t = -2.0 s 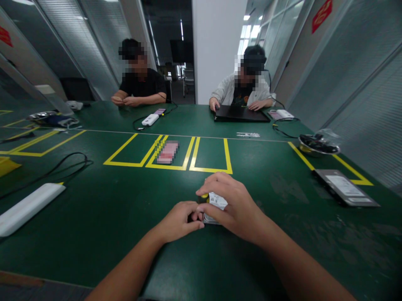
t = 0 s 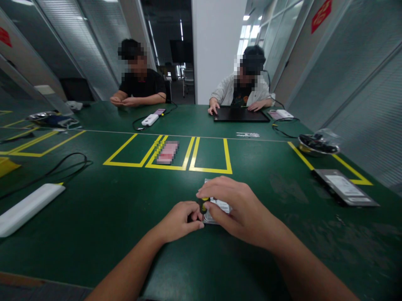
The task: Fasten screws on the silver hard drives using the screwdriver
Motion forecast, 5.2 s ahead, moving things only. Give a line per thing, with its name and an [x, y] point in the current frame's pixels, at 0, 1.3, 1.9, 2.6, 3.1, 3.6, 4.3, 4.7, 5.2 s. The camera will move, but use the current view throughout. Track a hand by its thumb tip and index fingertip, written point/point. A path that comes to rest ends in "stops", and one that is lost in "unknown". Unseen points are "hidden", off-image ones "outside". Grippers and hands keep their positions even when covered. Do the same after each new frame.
right hand: [209, 206]/[198, 201] [206, 207]/[198, 201] [205, 207]/[198, 200] [206, 207]/[197, 201] [207, 208]/[196, 201] [202, 212]/[196, 198] [200, 211]/[192, 196] [202, 210]/[194, 198] [210, 201]/[195, 195]

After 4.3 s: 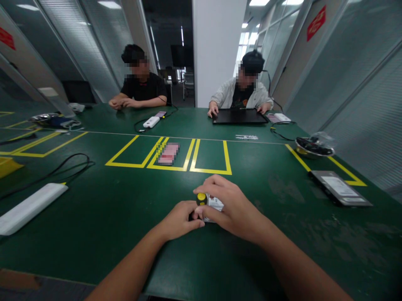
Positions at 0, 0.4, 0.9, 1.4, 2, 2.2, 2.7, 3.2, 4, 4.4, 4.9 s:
black and yellow screwdriver: [202, 201] [202, 201] [203, 204] [206, 199] [203, 200] [207, 198] [273, 192] [266, 197] [252, 186] stops
left hand: [203, 222]/[198, 221] [203, 222]/[199, 221] [203, 223]/[199, 221] [204, 222]/[198, 221] [204, 222]/[197, 222] [203, 222]/[197, 221] [204, 221]/[202, 216] [230, 230]/[236, 218] [232, 221]/[233, 211] [228, 229]/[234, 218] [224, 222]/[223, 224]
right hand: [202, 208]/[194, 194] [203, 207]/[196, 195] [211, 199]/[196, 193] [205, 204]/[202, 195] [205, 207]/[198, 195] [209, 206]/[202, 193] [274, 200]/[274, 192] [271, 214]/[263, 207] [258, 207]/[247, 195] [296, 210]/[294, 203] [386, 232]/[381, 231]

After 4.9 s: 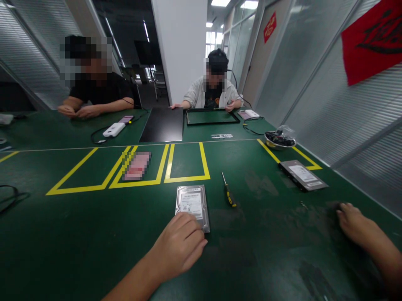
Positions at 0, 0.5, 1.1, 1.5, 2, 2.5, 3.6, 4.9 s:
small screw: hidden hidden [310, 197] [208, 216] [203, 225] [202, 226] hidden hidden
left hand: [203, 240]/[203, 242] [200, 238]/[200, 242] [201, 237]/[200, 241] [196, 230]/[202, 224] [198, 228]/[204, 228] [199, 227]/[204, 227] [191, 223]/[193, 225] [201, 225]/[202, 226]
right hand: [340, 208]/[336, 206] [346, 215]/[335, 212] [311, 200]/[309, 198] [210, 217]/[215, 217] [203, 228]/[209, 221] [203, 228]/[210, 219] [210, 237]/[201, 213] [208, 229]/[201, 209]

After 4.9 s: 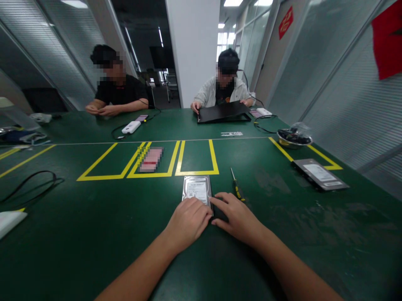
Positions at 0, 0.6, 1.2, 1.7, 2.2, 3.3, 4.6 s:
black and yellow screwdriver: [237, 187] [237, 187] [237, 187] [237, 187] [234, 181] [241, 179] [232, 191]
right hand: [215, 220]/[209, 200] [228, 203]/[222, 201] [227, 201]/[223, 198] [230, 198]/[226, 194] [236, 193]/[233, 187] [250, 179]/[252, 168] [236, 201]/[241, 183]

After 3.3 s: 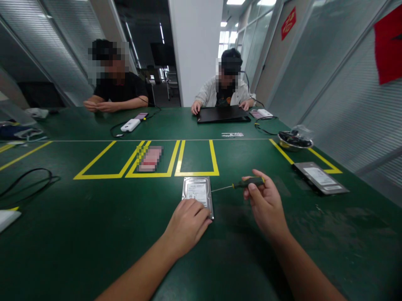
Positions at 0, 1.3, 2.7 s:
black and yellow screwdriver: [244, 184] [237, 198] [236, 198]
right hand: [252, 183]/[254, 172] [237, 205]/[243, 187] [238, 204]/[242, 187]

